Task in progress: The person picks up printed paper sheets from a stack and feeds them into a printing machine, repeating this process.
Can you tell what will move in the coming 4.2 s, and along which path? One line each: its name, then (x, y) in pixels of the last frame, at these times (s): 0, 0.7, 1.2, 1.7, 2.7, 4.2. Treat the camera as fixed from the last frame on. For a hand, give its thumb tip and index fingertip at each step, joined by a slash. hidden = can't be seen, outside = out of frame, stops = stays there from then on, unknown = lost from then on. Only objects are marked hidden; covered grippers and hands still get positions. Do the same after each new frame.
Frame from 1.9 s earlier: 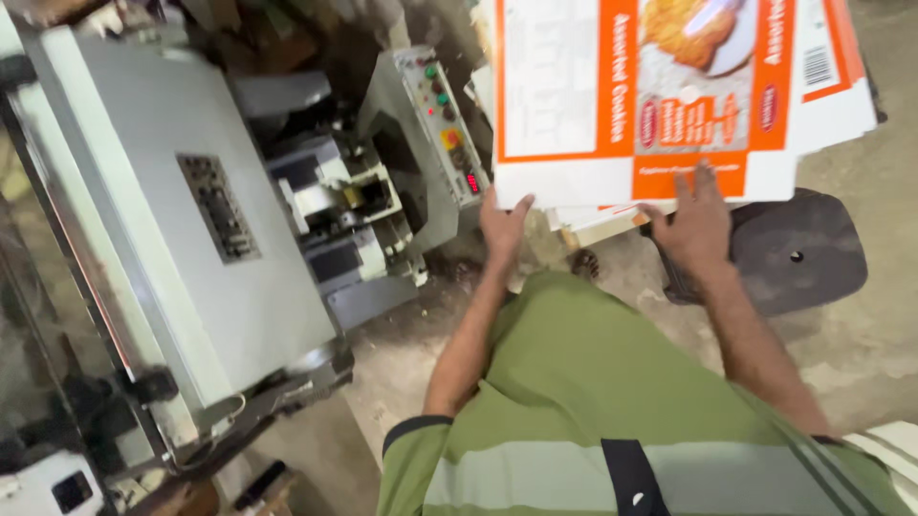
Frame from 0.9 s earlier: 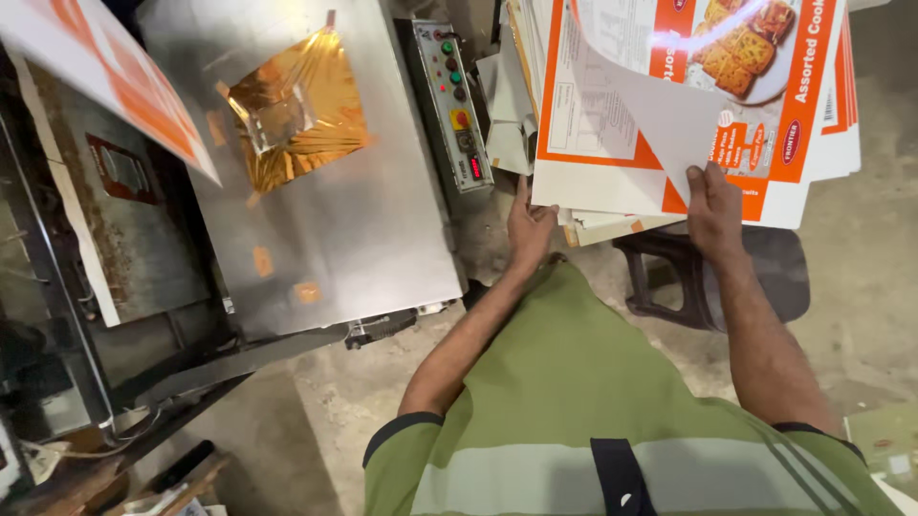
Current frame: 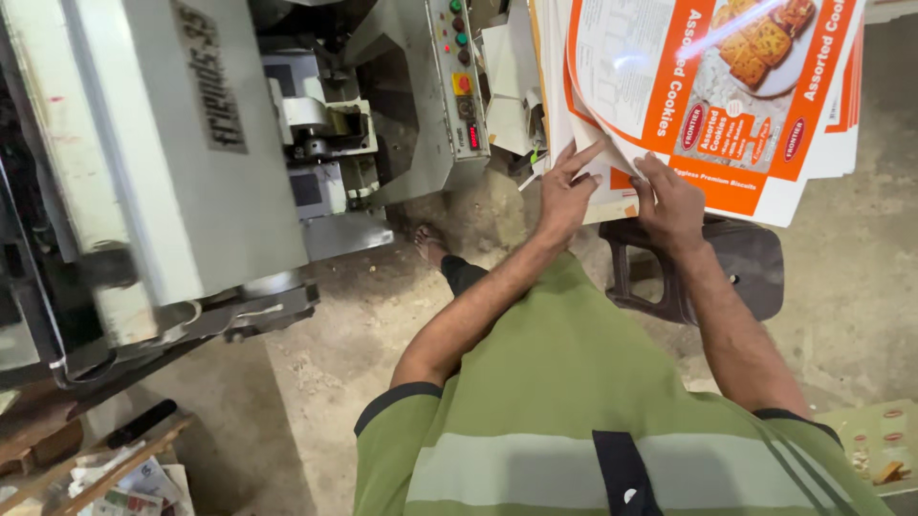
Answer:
orange and white printed cookie carton sheet: (717, 72) (860, 206) (854, 250) outside (776, 65) hidden
left hand: (599, 183)/(607, 143) (625, 218)/(617, 140) (611, 102)/(555, 63) (617, 173)/(617, 175) (626, 166)/(609, 129) (153, 218)/(150, 207)
right hand: (631, 179)/(638, 159) (911, 218)/outside outside outside (724, 175)/(754, 156) (533, 263)/(509, 262)

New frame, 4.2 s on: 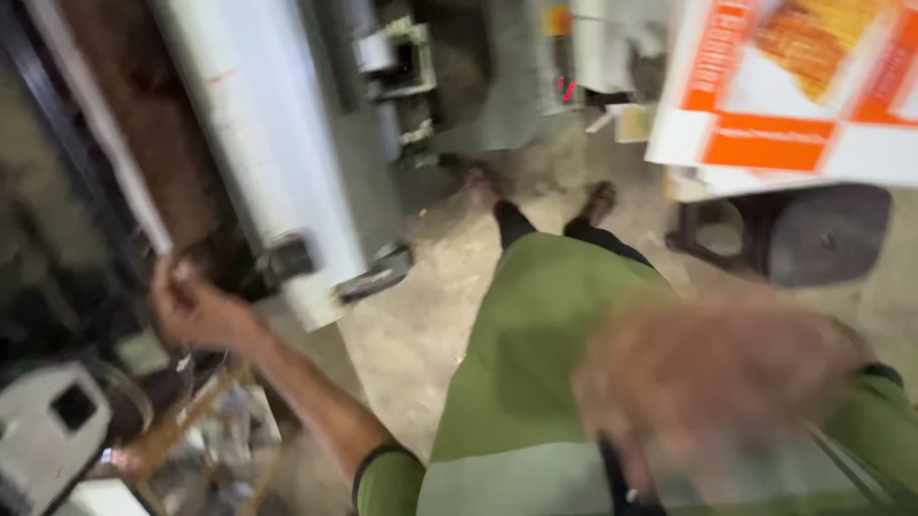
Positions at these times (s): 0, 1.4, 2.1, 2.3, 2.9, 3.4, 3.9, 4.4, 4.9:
orange and white printed cookie carton sheet: (818, 72) (547, 92) (330, 161) (330, 161) (330, 161) (330, 161) hidden hidden hidden
orange and white printed cookie carton sheet: hidden (729, 161) (729, 161) (729, 161) outside (658, 92) (433, 120) (421, 141) (407, 167)
orange and white printed cookie carton sheet: hidden hidden hidden hidden hidden (828, 97) (828, 97) (828, 97) (806, 14)
left hand: (199, 275)/(195, 263) (414, 223)/(404, 210) (293, 258)/(288, 252) (287, 294)/(284, 282) (702, 156)/(690, 129) (473, 193)/(447, 171) (376, 246)/(366, 237) (299, 230)/(295, 215) (733, 148)/(716, 123)
right hand: (636, 327)/(600, 318) (652, 147)/(671, 114) (474, 218)/(461, 177) (641, 172)/(651, 130) (839, 181)/(877, 158) (784, 162)/(796, 128) (548, 189)/(552, 170) (711, 148)/(749, 103) (834, 163)/(879, 141)

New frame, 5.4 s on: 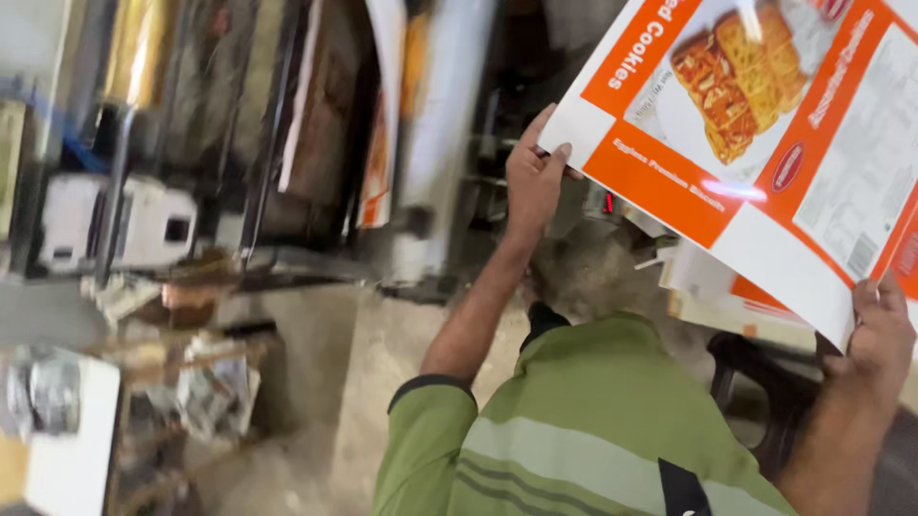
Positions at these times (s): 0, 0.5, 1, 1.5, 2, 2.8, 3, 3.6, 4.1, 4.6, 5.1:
orange and white printed cookie carton sheet: (775, 129) (529, 129) (423, 120) hidden hidden hidden hidden hidden hidden hidden hidden
orange and white printed cookie carton sheet: hidden (791, 253) (791, 253) (791, 253) (855, 166) (509, 126) (463, 124) hidden hidden (429, 110) hidden
orange and white printed cookie carton sheet: hidden hidden hidden hidden outside outside outside outside outside (593, 109) (479, 129)
left hand: (563, 147)/(550, 111) (416, 211)/(410, 197) (354, 177)/(353, 168) (678, 218)/(663, 195) (658, 174)/(655, 146) (407, 212)/(404, 201) (383, 205)/(385, 202) (657, 213)/(648, 203) (739, 233)/(733, 197) (459, 198)/(453, 181) (401, 209)/(401, 200)
right hand: (859, 275)/(863, 258) (579, 193)/(596, 175) (521, 195)/(526, 167) (854, 303)/(915, 310) (906, 335)/outside (557, 201)/(571, 183) (497, 189)/(512, 175) (888, 310)/outside (893, 299)/outside (668, 212)/(683, 192) (530, 207)/(547, 193)

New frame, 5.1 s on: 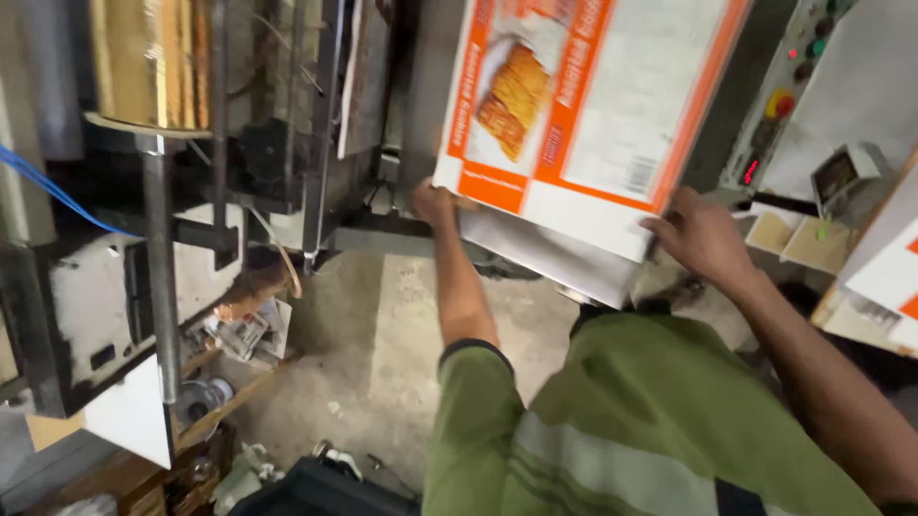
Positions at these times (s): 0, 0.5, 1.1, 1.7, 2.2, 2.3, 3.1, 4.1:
orange and white printed cookie carton sheet: (581, 100) hidden hidden outside hidden hidden hidden hidden
orange and white printed cookie carton sheet: (889, 272) (889, 272) outside outside outside outside outside (621, 97)
left hand: (443, 178)/(441, 165) (630, 171)/(628, 157) outside (901, 308)/(893, 265) (841, 269)/(829, 257) (860, 287)/(858, 240) outside (471, 187)/(467, 170)
right hand: (651, 225)/(671, 203) outside outside outside outside outside outside (710, 199)/(728, 176)

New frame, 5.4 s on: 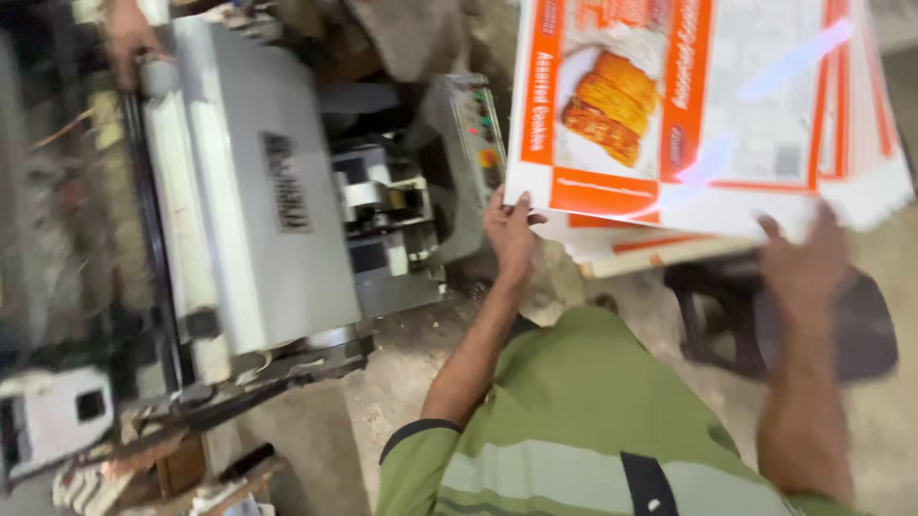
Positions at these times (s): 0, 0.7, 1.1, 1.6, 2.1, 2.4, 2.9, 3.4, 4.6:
orange and white printed cookie carton sheet: (674, 93) (363, 164) (323, 183) (282, 211) (228, 247) (187, 274) hidden hidden hidden
orange and white printed cookie carton sheet: hidden (436, 214) (436, 214) (436, 214) (611, 154) (442, 151) (365, 159) (271, 204) (271, 204)
orange and white printed cookie carton sheet: hidden hidden hidden hidden (633, 210) (633, 210) (633, 210) (633, 210) (553, 90)
left hand: (523, 190)/(512, 173) (337, 267)/(327, 255) (312, 281)/(316, 277) (364, 236)/(345, 217) (517, 226)/(505, 203) (368, 227)/(353, 204) (328, 270)/(320, 259) (249, 269)/(240, 260) (389, 203)/(372, 179)
right hand: (758, 235)/(817, 220) (446, 199)/(452, 173) (371, 227)/(377, 209) unknown

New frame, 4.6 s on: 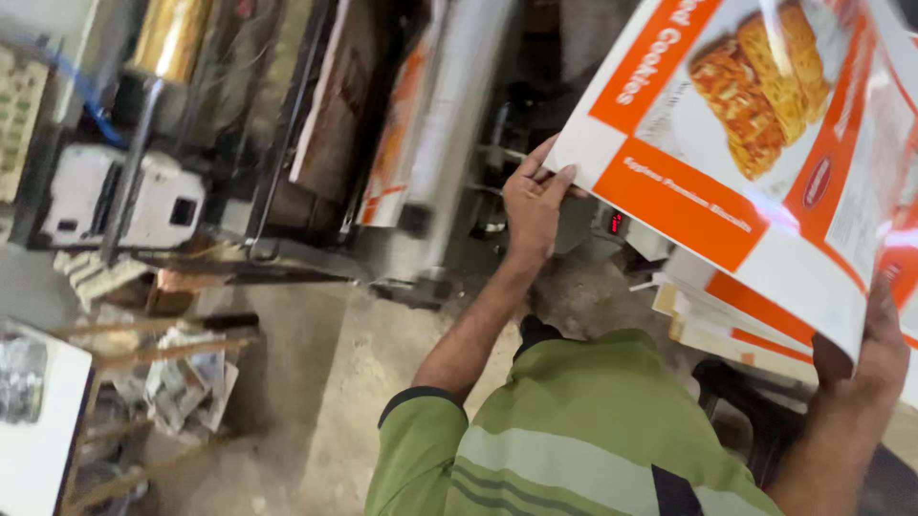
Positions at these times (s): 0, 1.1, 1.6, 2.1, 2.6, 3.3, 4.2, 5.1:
orange and white printed cookie carton sheet: (775, 136) (397, 100) hidden hidden hidden hidden hidden hidden
orange and white printed cookie carton sheet: (767, 308) (767, 308) outside (875, 159) (535, 119) (395, 76) hidden hidden
orange and white printed cookie carton sheet: hidden hidden hidden (771, 261) (771, 261) (771, 261) (889, 195) (527, 133)
left hand: (568, 172)/(558, 142) (328, 166)/(327, 155) (692, 246)/(679, 215) (662, 165)/(656, 129) (435, 211)/(429, 195) (335, 150)/(335, 142) (699, 183)/(690, 154) (417, 208)/(413, 198)
right hand: (864, 289)/(853, 267) (573, 189)/(588, 161) (835, 323)/(884, 327) (912, 327)/outside (609, 195)/(628, 175) (614, 191)/(632, 158) outside (575, 187)/(585, 172)

